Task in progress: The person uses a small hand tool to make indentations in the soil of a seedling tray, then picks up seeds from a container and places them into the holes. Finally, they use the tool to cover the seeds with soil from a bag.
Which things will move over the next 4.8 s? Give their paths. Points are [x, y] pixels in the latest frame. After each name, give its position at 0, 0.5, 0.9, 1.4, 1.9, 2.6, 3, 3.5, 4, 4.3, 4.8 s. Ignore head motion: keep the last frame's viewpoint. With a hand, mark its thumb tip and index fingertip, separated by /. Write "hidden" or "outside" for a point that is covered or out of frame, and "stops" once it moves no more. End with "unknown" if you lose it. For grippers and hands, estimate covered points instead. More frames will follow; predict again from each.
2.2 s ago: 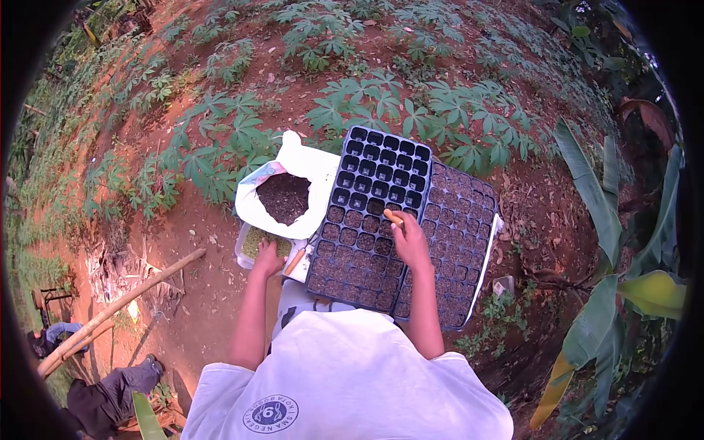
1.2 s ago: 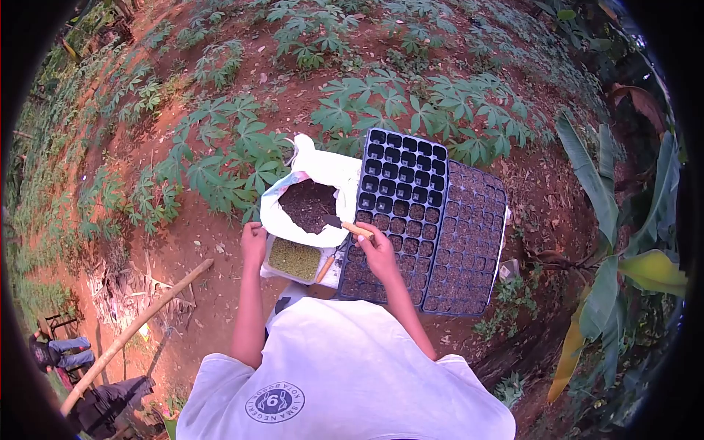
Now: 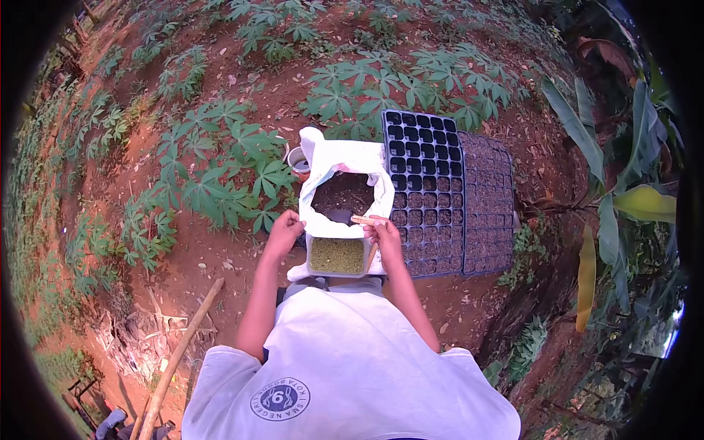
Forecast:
small trowel with wooden handle: [356, 219] [352, 220] [354, 216] [355, 216] [362, 214] [433, 197] [465, 190] [460, 192] [462, 189] [444, 198] [375, 207]
left hand: [304, 223]/[301, 223] [309, 219]/[304, 218] [308, 227]/[302, 228] [309, 227]/[304, 228] [311, 230]/[305, 233] [355, 250]/[339, 236] [371, 255]/[345, 233] [369, 256]/[345, 235] unknown
right hand: [377, 222]/[370, 218] [373, 223]/[367, 219] [375, 221]/[369, 217] [376, 220]/[369, 216] [384, 218]/[376, 214] [456, 203]/[444, 198] [481, 197]/[474, 191] [469, 202]/[466, 190] [470, 198]/[467, 187] [458, 206]/[452, 196] [390, 213]/[383, 203]

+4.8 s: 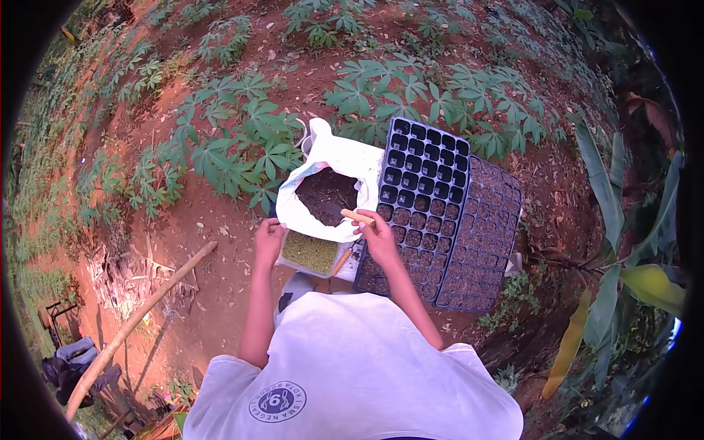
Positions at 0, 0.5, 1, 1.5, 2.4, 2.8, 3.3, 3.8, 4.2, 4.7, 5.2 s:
small trowel with wooden handle: [348, 213] [334, 212] [331, 215] [332, 215] [444, 228] [450, 215] [447, 222] [448, 225] [397, 234] [339, 214] [328, 207]
left hand: [283, 225]/[279, 222] [282, 209]/[280, 209] [279, 212]/[276, 211] [281, 222]/[279, 220] [333, 266]/[321, 240] [337, 268]/[322, 233] [336, 269]/[323, 234] [336, 268]/[322, 236] [328, 263]/[315, 242] [285, 231]/[282, 228] [283, 214]/[282, 215]
right hand: [361, 224]/[358, 212] [344, 222]/[344, 211] [353, 222]/[347, 217] [355, 224]/[348, 219] [463, 241]/[456, 233] [455, 228]/[456, 218] [453, 234]/[455, 221] [453, 239]/[454, 226] [411, 250]/[410, 235] [352, 227]/[350, 215] [339, 216]/[341, 207]

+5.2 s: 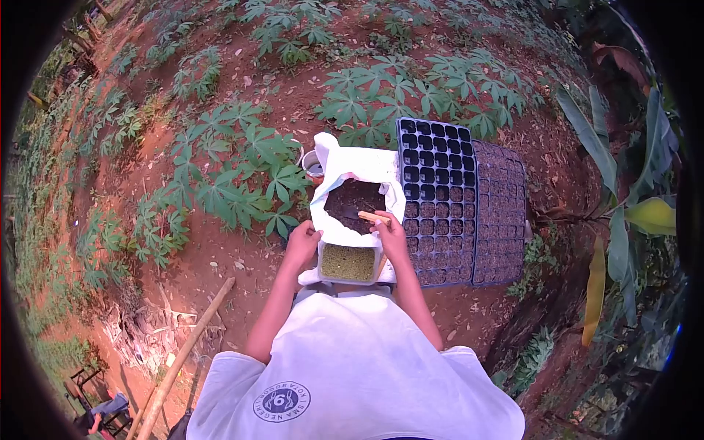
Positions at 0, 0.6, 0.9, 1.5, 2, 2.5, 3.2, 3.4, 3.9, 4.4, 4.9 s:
small trowel with wooden handle: [363, 216] [365, 217] [367, 216] [368, 222] [369, 223] [389, 220] [385, 214] [379, 215] [375, 219] [395, 220] [471, 208]
left hand: [322, 232]/[319, 233] [317, 237]/[312, 238] [315, 239]/[310, 240] [316, 239]/[312, 239] [315, 240]/[309, 241] [315, 234]/[311, 234] [322, 232]/[317, 229] [319, 231]/[316, 230] [313, 232]/[309, 231] [318, 247]/[315, 247] [364, 267]/[356, 255]
right hand: [377, 221]/[375, 213] [382, 218]/[379, 214] [386, 215]/[386, 211] [389, 219]/[389, 215] [390, 218]/[388, 217] [412, 219]/[409, 217] [402, 215]/[400, 211] [396, 215]/[395, 211] [396, 217]/[393, 215] [422, 221]/[416, 219] [490, 213]/[485, 209]

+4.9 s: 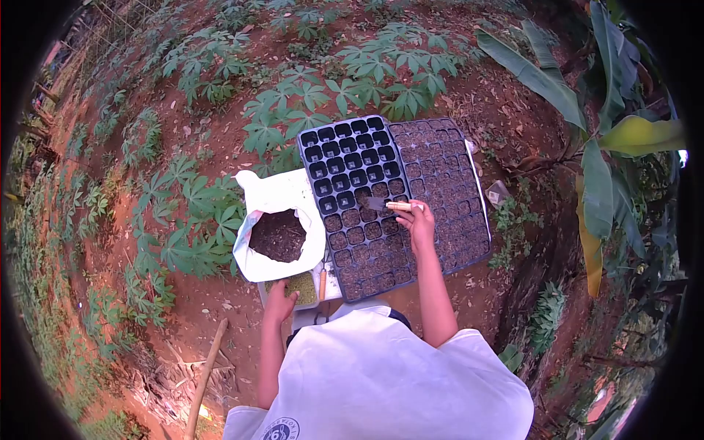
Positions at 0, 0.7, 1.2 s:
left hand: [297, 293]/[289, 283] [319, 291]/[293, 271] [318, 291]/[294, 272]
right hand: [413, 203]/[408, 201] [395, 198]/[391, 189] [394, 202]/[387, 195]

